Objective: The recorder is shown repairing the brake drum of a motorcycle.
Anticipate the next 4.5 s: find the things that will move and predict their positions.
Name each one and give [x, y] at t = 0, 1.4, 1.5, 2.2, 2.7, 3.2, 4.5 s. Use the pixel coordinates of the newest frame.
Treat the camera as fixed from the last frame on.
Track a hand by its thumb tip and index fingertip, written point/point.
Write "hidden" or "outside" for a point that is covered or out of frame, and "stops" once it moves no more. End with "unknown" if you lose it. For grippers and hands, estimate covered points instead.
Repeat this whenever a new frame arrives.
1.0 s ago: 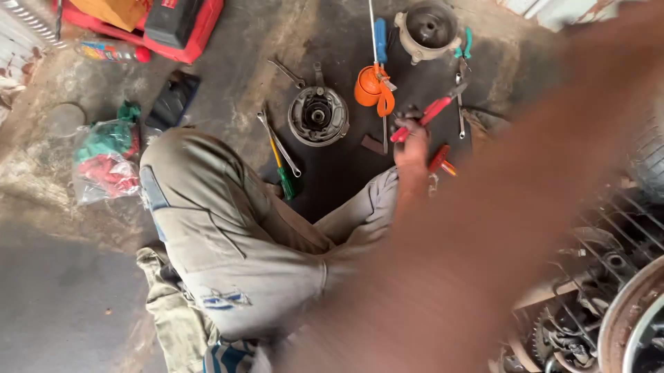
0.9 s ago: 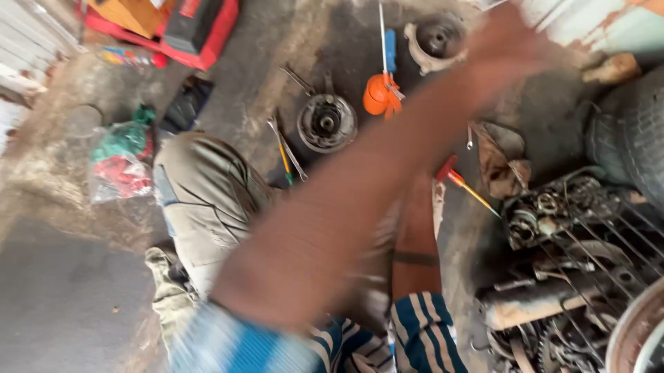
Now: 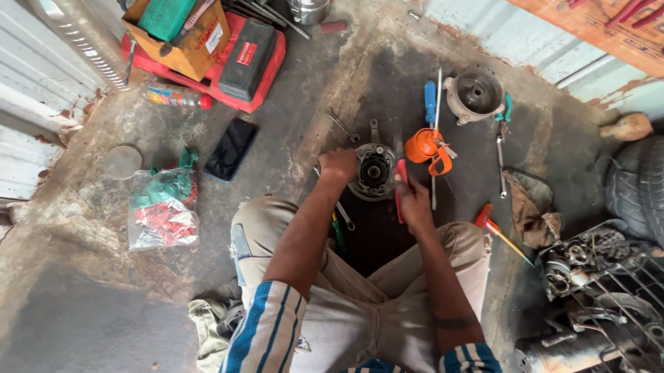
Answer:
red-handled pliers: [400, 178] hidden hidden [415, 195] [375, 202] [366, 209] [384, 200]
round metal brake plate with shoes and lever arm: [373, 171] hidden hidden [381, 191] [376, 181] [380, 186] [386, 175]
left hand: [349, 167]/[349, 157] [153, 317]/[153, 320] [181, 285]/[180, 289] [355, 190]/[352, 182] [349, 181]/[348, 173] [346, 180]/[343, 175] [351, 188]/[353, 183]
right hand: [396, 178]/[397, 174] [162, 332]/[152, 324] [188, 295]/[179, 286] [419, 199]/[416, 185] [378, 210]/[386, 196] [364, 228]/[373, 207] [377, 215]/[389, 199]

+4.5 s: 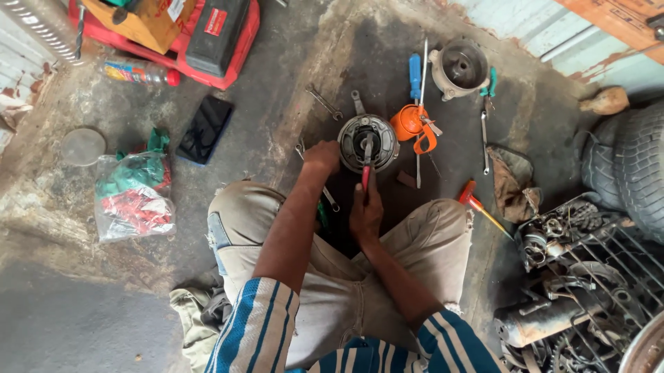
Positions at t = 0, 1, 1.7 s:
red-handled pliers: [366, 168] [425, 146] hidden
left hand: [333, 158]/[334, 153] [361, 144]/[334, 140] [368, 145]/[349, 112]
right hand: [360, 184]/[371, 167] [414, 161]/[419, 153] [443, 151]/[441, 148]

